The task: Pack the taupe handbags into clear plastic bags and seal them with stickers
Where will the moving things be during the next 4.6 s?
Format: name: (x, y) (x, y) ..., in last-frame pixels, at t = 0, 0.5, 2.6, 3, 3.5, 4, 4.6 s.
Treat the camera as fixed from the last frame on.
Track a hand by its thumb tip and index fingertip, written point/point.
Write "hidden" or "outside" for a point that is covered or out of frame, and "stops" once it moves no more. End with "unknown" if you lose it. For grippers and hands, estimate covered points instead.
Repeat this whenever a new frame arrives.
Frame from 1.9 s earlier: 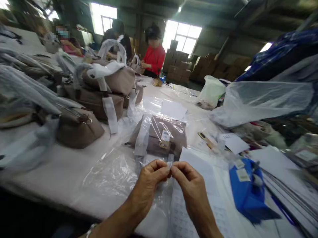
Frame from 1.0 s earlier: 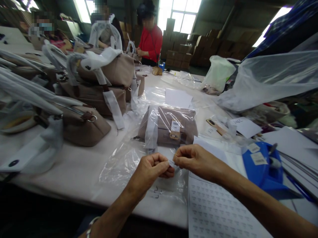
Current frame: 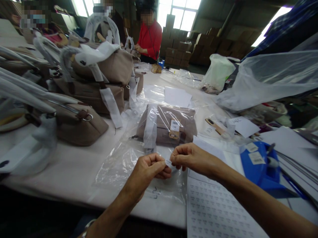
small white sticker: (169, 163) (167, 162) (142, 106) (148, 111) hidden hidden hidden
right hand: (173, 161)/(174, 166) (171, 160)/(171, 164) (141, 104)/(147, 107) (149, 110)/(150, 111) (149, 110)/(152, 97) (182, 152)/(185, 159) (196, 163)/(198, 167)

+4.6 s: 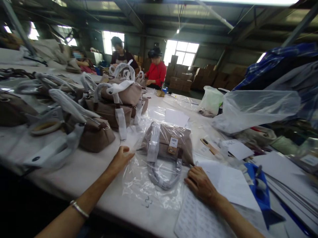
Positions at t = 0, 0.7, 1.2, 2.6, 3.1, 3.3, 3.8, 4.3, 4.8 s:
taupe handbag in clear plastic bag: (166, 149) (169, 130) (155, 142) (158, 140) (160, 138) (153, 139) (161, 137) (159, 139) (159, 139)
left hand: (132, 152)/(129, 149) (165, 120)/(166, 120) (178, 159)/(178, 156) (136, 152)/(132, 153) (135, 142)/(132, 147) (126, 140)/(128, 141) (139, 135)/(139, 136) (130, 143)/(126, 147) (117, 161)/(114, 150)
right hand: (187, 177)/(190, 182) (171, 139)/(169, 139) (156, 191)/(154, 191) (145, 165)/(145, 162) (142, 148)/(143, 138) (160, 143)/(163, 134) (182, 142)/(181, 145) (179, 155)/(184, 158) (187, 167)/(191, 159)

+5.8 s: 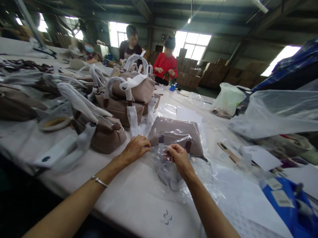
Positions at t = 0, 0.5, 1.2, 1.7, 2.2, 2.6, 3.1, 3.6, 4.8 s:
taupe handbag in clear plastic bag: (176, 140) (174, 142) (174, 143) (178, 139) (181, 140) (177, 136) (182, 140) stops
strip of clear tape: hidden hidden hidden hidden hidden outside (286, 216) (240, 185) hidden
left hand: (149, 149)/(149, 148) (136, 163)/(139, 164) (135, 159)/(136, 159) (163, 138)/(163, 140) (166, 136)/(166, 137) (172, 135)/(169, 130) (170, 136)/(169, 131) stops
right hand: (167, 147)/(168, 149) (146, 179)/(152, 158) (146, 195)/(152, 169) (163, 175)/(161, 172) (222, 197)/(221, 187) outside unknown

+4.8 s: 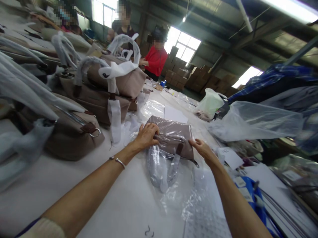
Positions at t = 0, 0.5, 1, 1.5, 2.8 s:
taupe handbag in clear plastic bag: (170, 142) (161, 152) (160, 156) (161, 149) (160, 143)
left hand: (156, 140)/(157, 134) (148, 147)/(150, 143) unknown
right hand: (188, 139)/(192, 140) (187, 182)/(184, 171) (163, 193)/(156, 188) (164, 170)/(163, 181) (162, 157)/(165, 163)

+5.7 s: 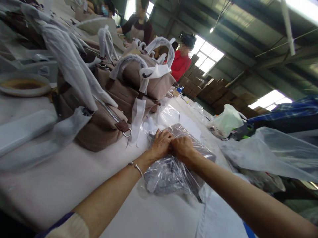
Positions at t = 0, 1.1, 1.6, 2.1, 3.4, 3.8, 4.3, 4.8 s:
taupe handbag in clear plastic bag: (179, 161) (177, 155) (177, 155) (184, 162) (184, 162) (187, 162) (183, 159) (185, 160)
strip of clear tape: hidden outside outside (249, 213) hidden hidden hidden hidden
left hand: (172, 148)/(176, 141) (169, 145)/(171, 139) (170, 146)/(172, 140) (171, 150)/(174, 143) (175, 149)/(177, 146) (177, 159)/(174, 161) (174, 148)/(171, 151) (169, 143)/(165, 132)
right hand: (168, 147)/(171, 145) outside outside (242, 232)/(235, 201) (202, 165)/(191, 147) (184, 171)/(185, 147) (184, 156)/(178, 153) (183, 157)/(178, 150)

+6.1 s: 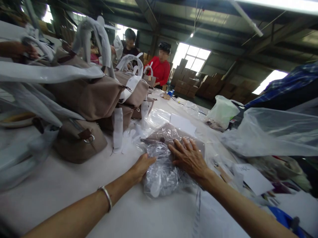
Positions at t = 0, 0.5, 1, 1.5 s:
taupe handbag in clear plastic bag: (172, 157) (165, 159) (166, 162) (168, 163)
left hand: (161, 158)/(159, 155) (147, 160)/(148, 159) (153, 157)/(162, 148) (152, 161)/(163, 150)
right hand: (174, 161)/(169, 146) (169, 171)/(164, 150) (165, 168)/(162, 149) (173, 155)/(167, 155)

